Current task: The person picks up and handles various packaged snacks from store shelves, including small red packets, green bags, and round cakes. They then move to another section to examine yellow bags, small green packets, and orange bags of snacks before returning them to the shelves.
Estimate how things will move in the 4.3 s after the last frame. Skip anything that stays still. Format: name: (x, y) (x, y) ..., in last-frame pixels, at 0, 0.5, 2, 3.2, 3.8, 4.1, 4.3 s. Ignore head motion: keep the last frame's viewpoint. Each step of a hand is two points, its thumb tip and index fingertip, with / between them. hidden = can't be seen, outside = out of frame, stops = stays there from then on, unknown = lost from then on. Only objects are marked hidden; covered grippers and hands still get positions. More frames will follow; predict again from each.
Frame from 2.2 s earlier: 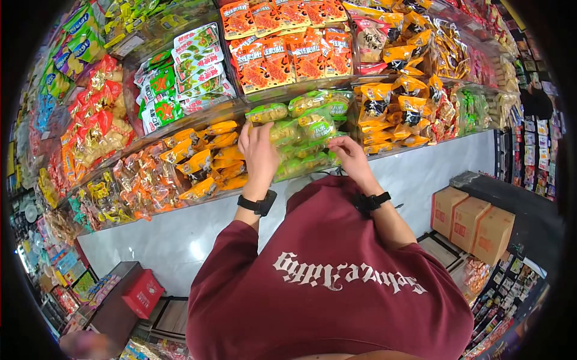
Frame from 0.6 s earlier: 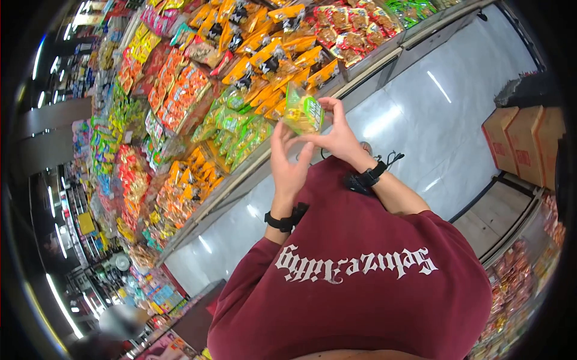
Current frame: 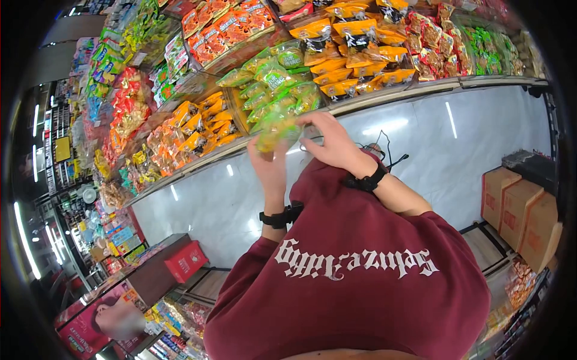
green snack packet: (278, 132) (265, 93) (275, 78) stops
green snack packet: (234, 79) (234, 79) (330, 106) (240, 98) (246, 83) (253, 72) (259, 71)
left hand: (272, 139)/(264, 130) (242, 104)/(232, 94) (328, 126)/(321, 112) (217, 104)/(209, 98) (227, 85)/(219, 75) (241, 72)/(238, 63) (244, 67)/(241, 64)
right hand: (305, 142)/(300, 122) (268, 113)/(268, 103) (347, 106)/(335, 91) (261, 107)/(260, 100) (263, 94)/(263, 89) (272, 95)/(271, 92) (286, 93)/(284, 88)

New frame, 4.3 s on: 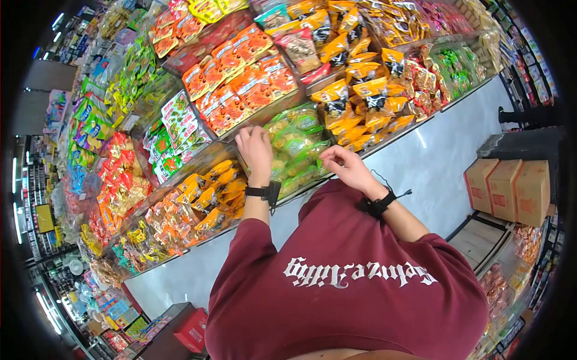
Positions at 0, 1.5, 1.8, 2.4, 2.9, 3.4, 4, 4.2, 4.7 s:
green snack packet: (293, 142) (293, 142) (293, 142) (293, 142) (288, 147) (300, 152) hidden hidden hidden
green snack packet: (269, 135) (314, 165) (296, 151) (271, 125) (272, 127) (280, 132) (265, 147) stops
green snack packet: (280, 122) (280, 122) (280, 122) (280, 122) (280, 122) (280, 122) (280, 122) (280, 122) (305, 115)
left hand: (266, 134)/(263, 131) (329, 172)/(337, 156) (305, 161)/(301, 151) (270, 132)/(256, 124) (265, 136)/(250, 127) (281, 149)/(266, 137) (337, 162)/(330, 156) (319, 126)/(314, 117) (304, 112)/(302, 108)
right hand: (327, 162)/(323, 157) (402, 206)/(398, 161) (361, 195)/(351, 166) (306, 153)/(306, 141) (300, 155)/(300, 137) (327, 159)/(324, 145) (384, 173)/(379, 167) (391, 161)/(388, 156) (384, 167)/(382, 164)

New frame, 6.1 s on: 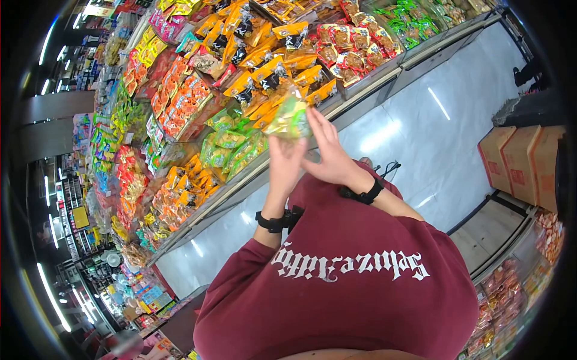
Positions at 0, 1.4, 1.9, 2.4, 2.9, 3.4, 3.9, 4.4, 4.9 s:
green snack packet: (289, 119) (221, 118) (219, 124) stops
green snack packet: (255, 144) (255, 144) (255, 144) (249, 144) (262, 171) (240, 200) (218, 214) (229, 199) (227, 164)
left hand: (306, 142)/(289, 120) (229, 116)/(219, 110) (248, 144)/(242, 136) (245, 151)/(241, 150) (238, 185)/(247, 185) (224, 219)/(229, 212) (215, 229)/(211, 218) (219, 206)/(218, 199) (224, 170)/(215, 165)
right hand: (303, 156)/(314, 110) (258, 148)/(259, 142) (274, 151)/(271, 146) (297, 171)/(292, 166) (277, 187)/(277, 156) (247, 207)/(250, 203) (231, 242)/(219, 220) (243, 202)/(239, 197) (261, 157)/(262, 156)

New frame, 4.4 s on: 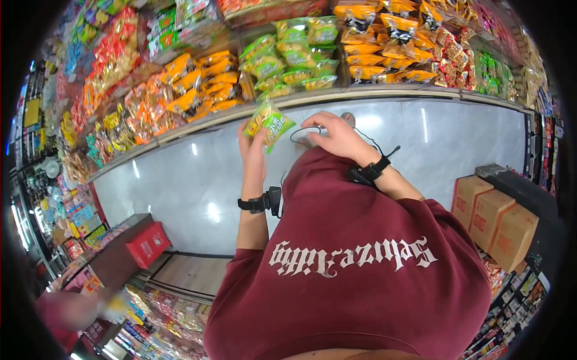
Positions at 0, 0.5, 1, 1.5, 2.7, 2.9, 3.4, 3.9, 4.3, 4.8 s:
green snack packet: (270, 124) (286, 79) (288, 80) (306, 81) (280, 86) (278, 87) (274, 85) (272, 91) stops
left hand: (261, 128)/(256, 118) (286, 85)/(275, 73) (284, 85)/(279, 71) (300, 83)/(299, 70) (277, 92)/(277, 84) (275, 91)/(275, 87) (271, 92)/(268, 91) (263, 100)/(263, 94) (173, 115)/(166, 112) (182, 108)/(175, 101)
right hand: (310, 137)/(306, 128) (333, 93)/(330, 92) (335, 95)/(331, 91) (326, 94)/(332, 90) (306, 80)/(297, 63) (309, 78)/(296, 67) (297, 81)/(289, 79) (291, 82)/(285, 80) (287, 86)/(281, 73) (244, 106)/(246, 96)

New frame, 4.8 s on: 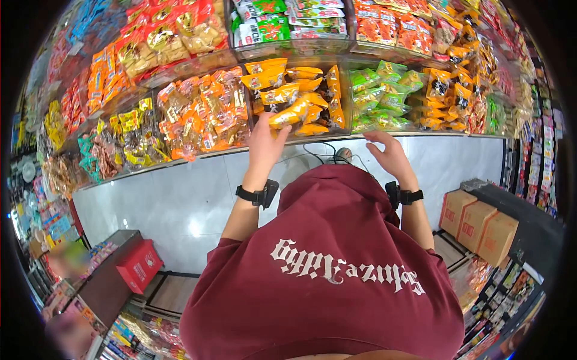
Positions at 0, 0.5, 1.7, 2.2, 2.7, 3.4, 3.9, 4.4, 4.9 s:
orange and black snack bag: (290, 114) (357, 138) (379, 162) (325, 71) (330, 62) stops
orange and black snack bag: (279, 94) (279, 94) (279, 94) (279, 94) (279, 94) (281, 103) (350, 141) (376, 166) (323, 118)
left hand: (288, 128)/(274, 116) (352, 146)/(342, 127) (361, 172)/(358, 161) (323, 89)/(313, 79) (315, 99)/(312, 73) (292, 120)/(264, 104) (353, 160)/(338, 143) (392, 209)/(386, 175) (305, 126)/(303, 108)
right hand: (369, 145)/(369, 134) (365, 179)/(381, 129) (394, 189)/(398, 164) (362, 155)/(363, 142) (358, 151)/(357, 141) (388, 186)/(384, 173) (401, 195)/(406, 171) (383, 164)/(368, 170) (336, 129)/(342, 113)

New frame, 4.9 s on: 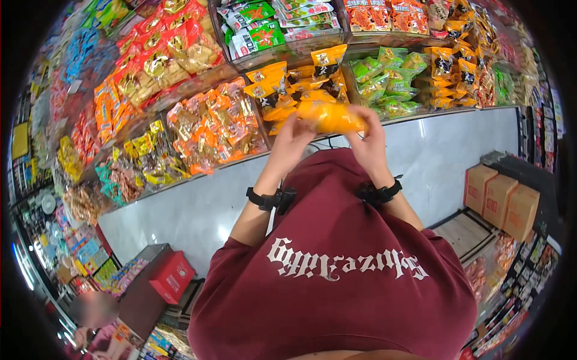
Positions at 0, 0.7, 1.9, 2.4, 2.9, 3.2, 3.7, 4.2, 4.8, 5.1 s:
orange and black snack bag: (331, 117) (336, 100) (328, 80) stops
orange and black snack bag: (266, 88) (266, 88) (269, 84) (283, 92) (281, 138) (316, 168) (389, 185) (391, 181) (335, 110) (332, 109)
left hand: (314, 128)/(309, 110) (317, 119)/(308, 107) (270, 98)/(250, 90) (271, 104)/(263, 98) (268, 157)/(260, 152) (296, 199)/(294, 182) (372, 204)/(368, 183) (365, 193)/(365, 175) (329, 128)/(327, 114) (280, 91)/(270, 75)
right hand: (344, 127)/(348, 111) (342, 108)/(350, 95) (351, 120)/(346, 115) (314, 163)/(313, 157) (289, 173)/(308, 139) (333, 166)/(305, 157) (386, 210)/(418, 185) (398, 216)/(410, 195) (347, 131)/(361, 112) (351, 126)/(352, 119)

